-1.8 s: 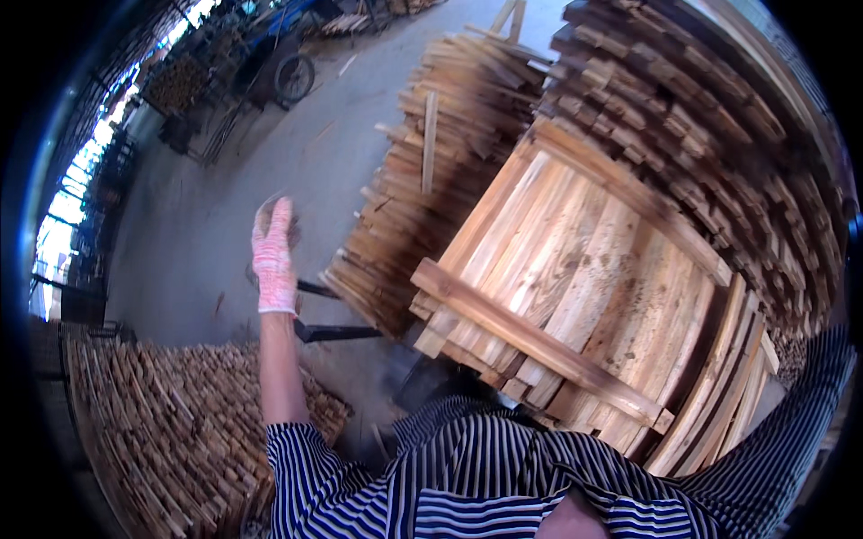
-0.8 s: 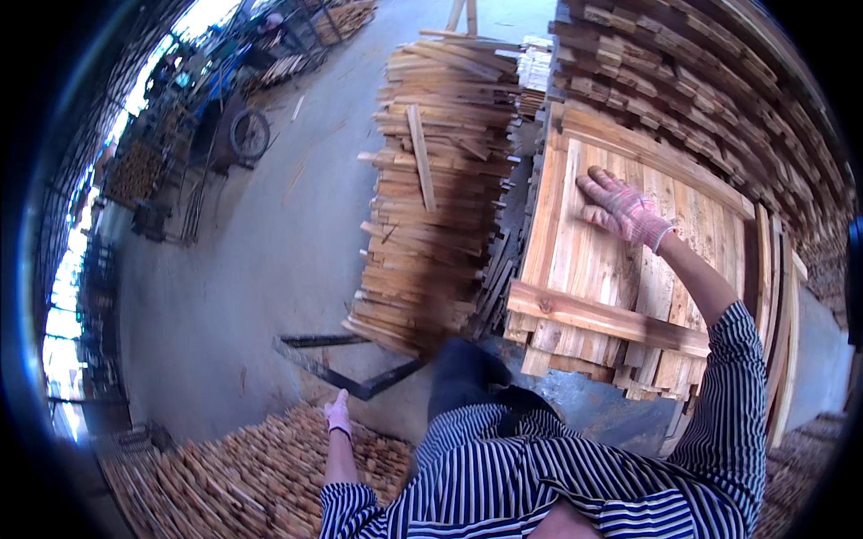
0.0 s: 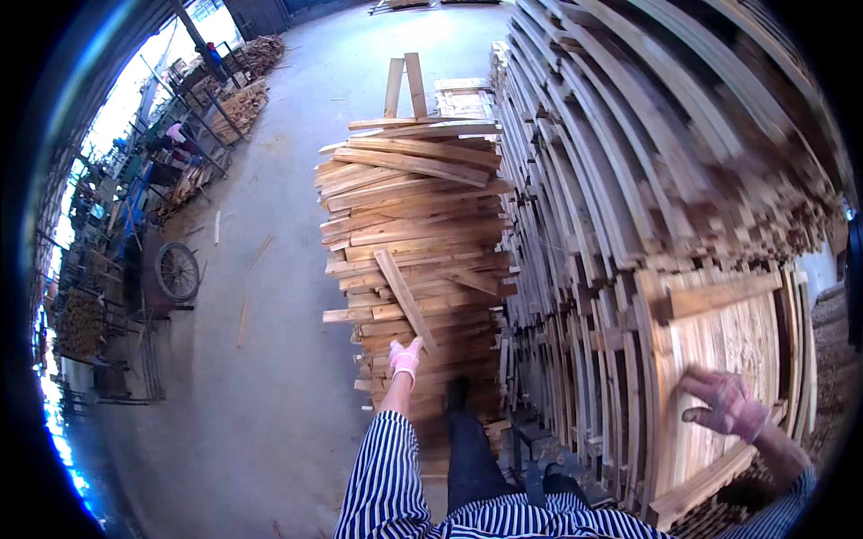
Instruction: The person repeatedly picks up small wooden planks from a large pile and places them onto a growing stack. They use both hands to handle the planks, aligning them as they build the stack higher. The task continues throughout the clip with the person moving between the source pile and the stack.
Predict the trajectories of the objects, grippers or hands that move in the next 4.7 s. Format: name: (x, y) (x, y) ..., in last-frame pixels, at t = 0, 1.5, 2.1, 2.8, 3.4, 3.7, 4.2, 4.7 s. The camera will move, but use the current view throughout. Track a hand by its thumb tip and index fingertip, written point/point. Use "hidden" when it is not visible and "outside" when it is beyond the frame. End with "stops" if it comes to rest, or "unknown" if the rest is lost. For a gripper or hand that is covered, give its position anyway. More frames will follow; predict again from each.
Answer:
bundle of wooden planks: (415, 245) (391, 257) (401, 279) (388, 315) (415, 328) (576, 288) (788, 228) (805, 356)
left hand: (422, 340)/(394, 343) (416, 259)/(394, 269) (385, 287)/(404, 285) (376, 321)/(397, 319) (383, 346)/(389, 328) (506, 344)/(451, 238) (735, 335)/(741, 278) (792, 377)/(806, 348)
right hand: (683, 424)/(687, 384) (437, 228)/(461, 209) (469, 272)/(488, 258) (414, 319)/(427, 290) (431, 348)/(431, 312) (628, 382)/(604, 219) (759, 352)/(779, 276) (814, 385)/(810, 347)

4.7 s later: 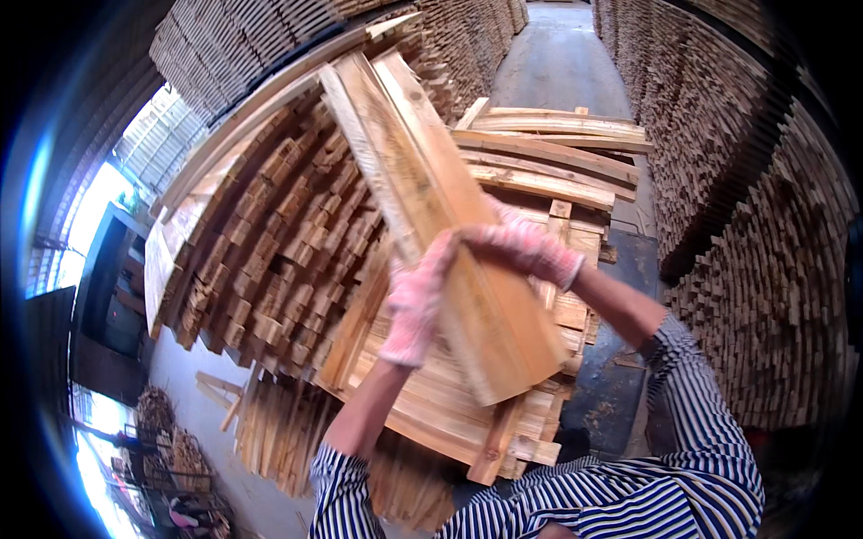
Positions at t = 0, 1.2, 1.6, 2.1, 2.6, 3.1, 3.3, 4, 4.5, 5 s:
bundle of wooden planks: (442, 229) hidden hidden hidden hidden hidden hidden hidden hidden (505, 212)
bundle of wooden planks: hidden (240, 429) (257, 429) (265, 430) (270, 440) (276, 433) (281, 445) (319, 484) (270, 498) (200, 357)
left hand: (456, 261)/(438, 221) (290, 445)/(306, 443) (261, 439)/(298, 434) (271, 434)/(300, 428) (268, 444)/(286, 433) (268, 436)/(289, 433) (279, 459)/(295, 450) (324, 495)/(339, 487) (311, 513)/(305, 506) (237, 399)/(230, 379)
right hand: (467, 231)/(459, 196) (289, 434)/(278, 420) (256, 399)/(242, 384) (255, 392)/(246, 384) (278, 437)/(270, 428) (269, 385)/(278, 366) (286, 415)/(292, 392) (319, 482)/(332, 477) (280, 498)/(275, 473) (231, 404)/(203, 318)

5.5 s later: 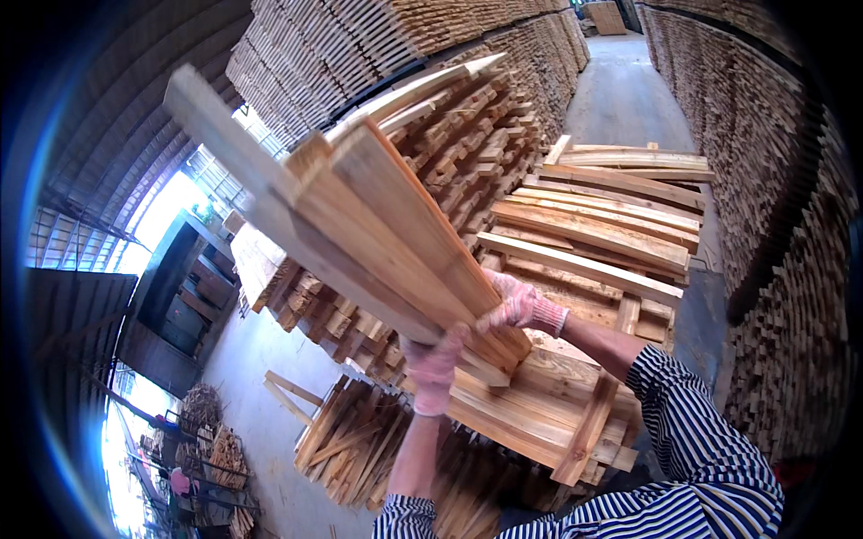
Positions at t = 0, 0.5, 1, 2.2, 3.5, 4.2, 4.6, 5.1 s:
bundle of wooden planks: (398, 256) (533, 305) (553, 336) (574, 310) hidden hidden hidden hidden
long pale wooden plank: (324, 249) (512, 302) (500, 307) (444, 74) hidden hidden hidden hidden
pale wooden plank: hidden hidden hidden (559, 347) (502, 434) (500, 426) (496, 423) (505, 424)
golden wooden plank: hidden hidden hidden hidden (592, 308) (593, 317) (518, 397) (533, 396)
light wooden plank: hidden hidden hidden hidden hidden (568, 292) (568, 292) (586, 303)
left hand: (461, 325)/(419, 302) (504, 308)/(512, 294) (539, 296)/(494, 328) (526, 319)/(483, 349) (477, 416)/(447, 438) (445, 412)/(431, 424) (450, 398)/(434, 405) (452, 395)/(438, 404)
right hand: (474, 333)/(453, 272) (588, 301)/(561, 258) (576, 300)/(568, 275) (467, 61)/(453, 84) (526, 339)/(508, 307) (520, 336)/(503, 314) (454, 378)/(454, 366) (547, 292)/(535, 276)

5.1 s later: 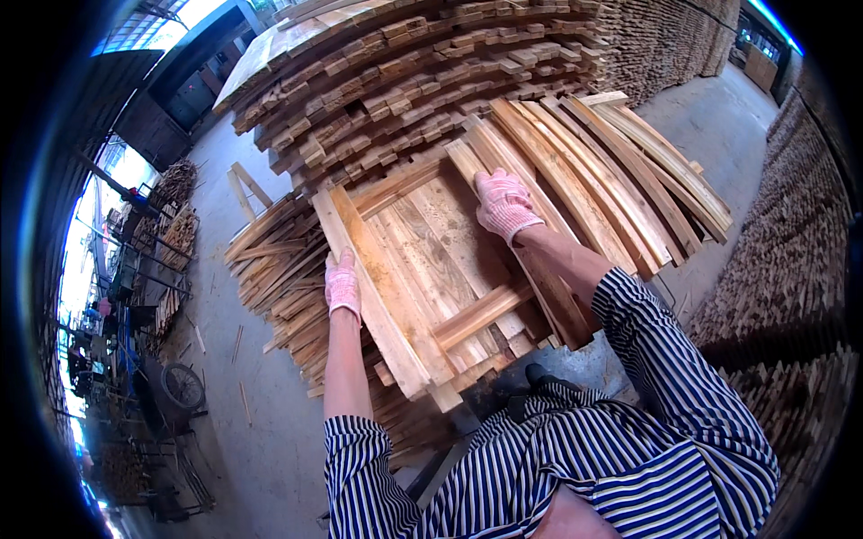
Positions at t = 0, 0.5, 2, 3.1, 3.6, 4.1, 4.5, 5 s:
light wooden plank: (512, 240) (401, 270) (395, 280) stops
tan wooden plank: (535, 216) (535, 216) (415, 264) (409, 276) (409, 276) hidden hidden hidden
orange-brown wooden plank: hidden hidden (565, 187) (540, 177) (505, 222) (420, 268) (410, 287) (451, 246)
left hand: (347, 246)/(338, 248) (353, 246)/(339, 247) (348, 250)/(335, 250) (333, 255)/(320, 262) (336, 256)/(324, 258) (335, 254)/(327, 253) (338, 248)/(328, 248) (332, 256)/(322, 255)
right hand: (486, 206)/(486, 184) (356, 232)/(357, 221) (375, 217)/(376, 204) (492, 171)/(490, 144) (470, 208)/(467, 188) (392, 239)/(401, 214) (396, 243)/(408, 229) (416, 227)/(429, 207)

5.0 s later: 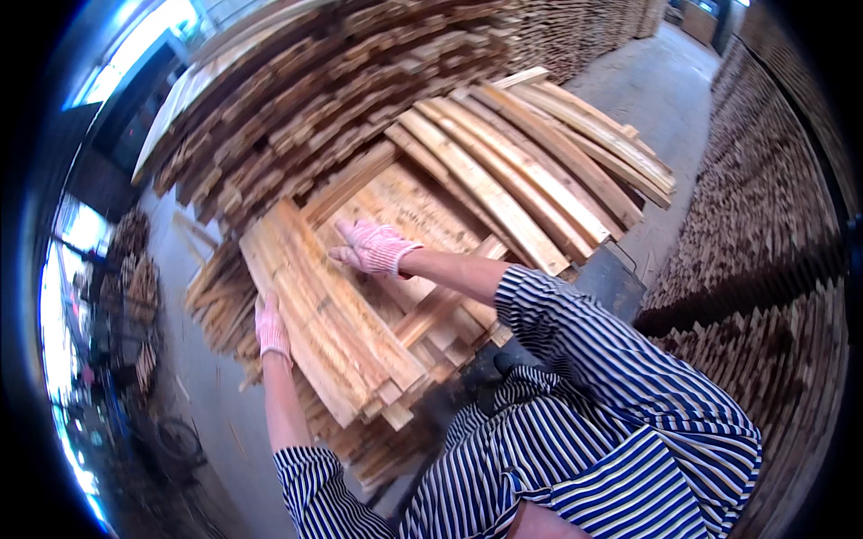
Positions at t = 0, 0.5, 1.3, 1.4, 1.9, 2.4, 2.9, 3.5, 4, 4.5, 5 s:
light yellow wooden plank: (483, 189) (476, 197) (338, 301) (332, 310) (330, 313) (329, 313) (351, 294) (362, 281) stops
light yellow wooden plank: (506, 175) (496, 168) (456, 217) (430, 230) (418, 236) (355, 280) (400, 238) (385, 248) (390, 252) (421, 235) (387, 263)
reddish tan wooden plank: hidden hidden hidden hidden hidden hidden (360, 223) (365, 234) (383, 253) (383, 253) hidden
left hand: (269, 295)/(263, 294) (459, 171)/(452, 184) (313, 266)/(328, 274) (308, 276)/(322, 283) (297, 283)/(316, 289) (299, 274)/(315, 273) (304, 254)/(289, 260) (282, 312)/(286, 318) (282, 311)/(284, 318) (281, 310)/(281, 318) (280, 317)/(283, 325)
right hand: (335, 255)/(348, 230) (478, 171)/(497, 152) (431, 216)/(434, 194) (403, 228)/(409, 202) (387, 236)/(388, 212) (328, 252)/(338, 239) (375, 252)/(385, 199) (374, 249)/(387, 211) (376, 253)/(380, 216) (400, 235)/(398, 207) (363, 268)/(369, 238)

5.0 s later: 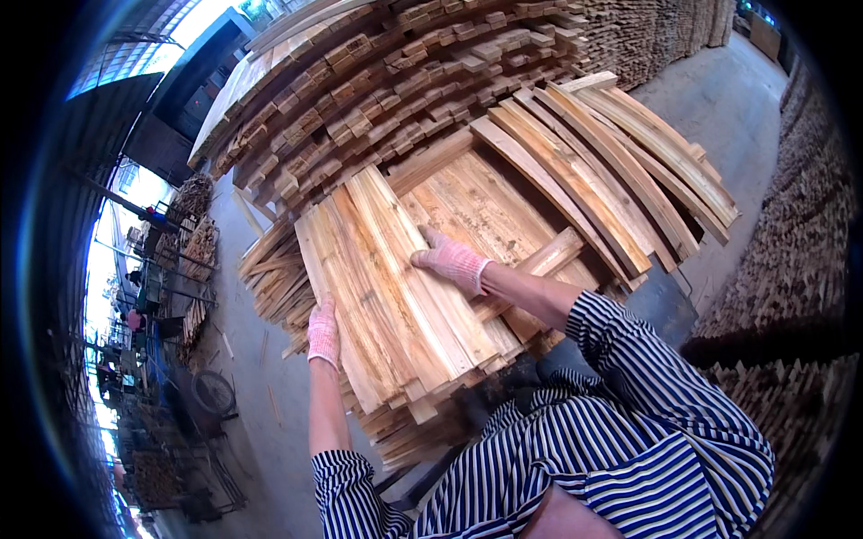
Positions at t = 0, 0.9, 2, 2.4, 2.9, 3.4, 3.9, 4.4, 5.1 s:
light yellow wooden plank: (431, 267) (451, 263) stops
pinkish wooden plank: (550, 193) (550, 193) (553, 209) (546, 221) (444, 255) (425, 266) (460, 240) stops
orange-brown wooden plank: (623, 168) (623, 168) (616, 169) (598, 177) (480, 220) (448, 247) stops
tan wooden plank: hidden hidden hidden hidden (574, 179) (574, 179) (574, 179) (534, 163) (586, 177)
left hand: (327, 297)/(330, 304) (447, 202)/(422, 188) (525, 153)/(539, 169) (507, 159)/(533, 181) (407, 203)/(430, 210) (361, 222)/(395, 225) (423, 244)/(393, 222) (423, 243)/(392, 222) (414, 247)/(386, 226)
right hand: (414, 262)/(424, 232) (554, 185)/(566, 167) (611, 172)/(609, 141) (584, 179)/(579, 144) (470, 221)/(465, 194) (406, 258)/(406, 215) (433, 221)/(445, 205) (537, 175)/(538, 160) (553, 159)/(564, 137)

